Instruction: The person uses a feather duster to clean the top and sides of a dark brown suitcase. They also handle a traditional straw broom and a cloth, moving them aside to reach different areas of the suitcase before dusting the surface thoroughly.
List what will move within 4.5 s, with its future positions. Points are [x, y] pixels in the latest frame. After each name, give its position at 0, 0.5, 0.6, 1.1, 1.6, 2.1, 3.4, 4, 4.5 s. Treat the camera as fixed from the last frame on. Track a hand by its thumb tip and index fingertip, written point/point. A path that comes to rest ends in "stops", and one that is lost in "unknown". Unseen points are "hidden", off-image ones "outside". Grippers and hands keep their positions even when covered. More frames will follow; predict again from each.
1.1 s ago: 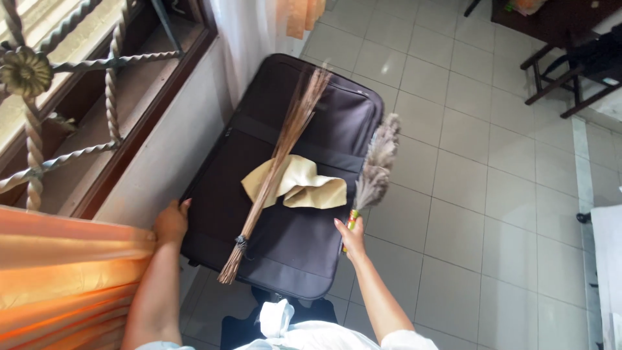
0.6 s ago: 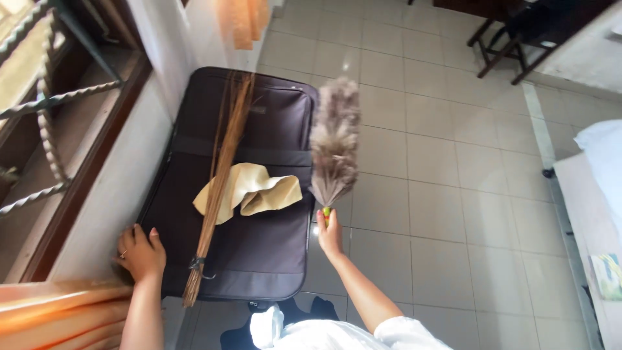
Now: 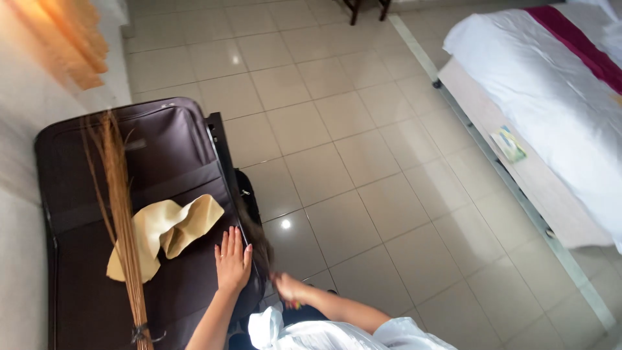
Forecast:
feather duster: [259, 248] [256, 238] [266, 256] [273, 284] [277, 304] [266, 285] [253, 179] [233, 158] [234, 147]
left hand: [250, 248]/[236, 229] [247, 252]/[237, 232] [247, 258]/[238, 236] [240, 288]/[226, 268] [242, 310]/[225, 291] [246, 313]/[230, 291] [231, 205]/[218, 189] [210, 149]/[189, 141] [203, 157]/[169, 144]
right hand: [272, 273]/[273, 286] [269, 290]/[270, 296] [277, 298]/[281, 304] [286, 333]/[285, 342] outside [285, 345]/outside [279, 222]/[279, 237] [258, 197]/[262, 208] [273, 175]/[282, 185]

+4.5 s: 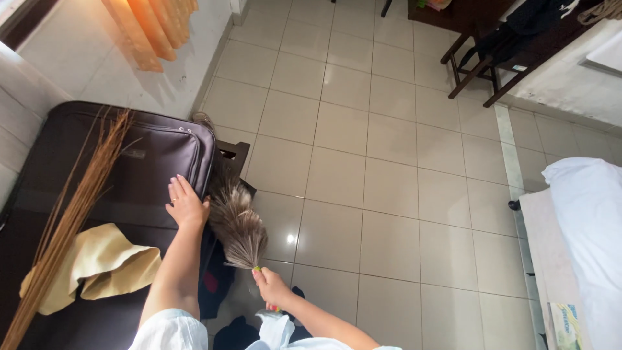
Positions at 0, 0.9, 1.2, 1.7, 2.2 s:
feather duster: [234, 216] [237, 190] [197, 186] [176, 248] [188, 262]
left hand: [207, 200]/[178, 176] [213, 208]/[186, 186] [131, 281]/[102, 268] [150, 310]/[110, 293] [152, 300]/[119, 284]
right hand: [255, 271]/[259, 285] [256, 226]/[256, 240] [236, 250]/[245, 254] [232, 275]/[244, 272] [244, 284]/[258, 287]

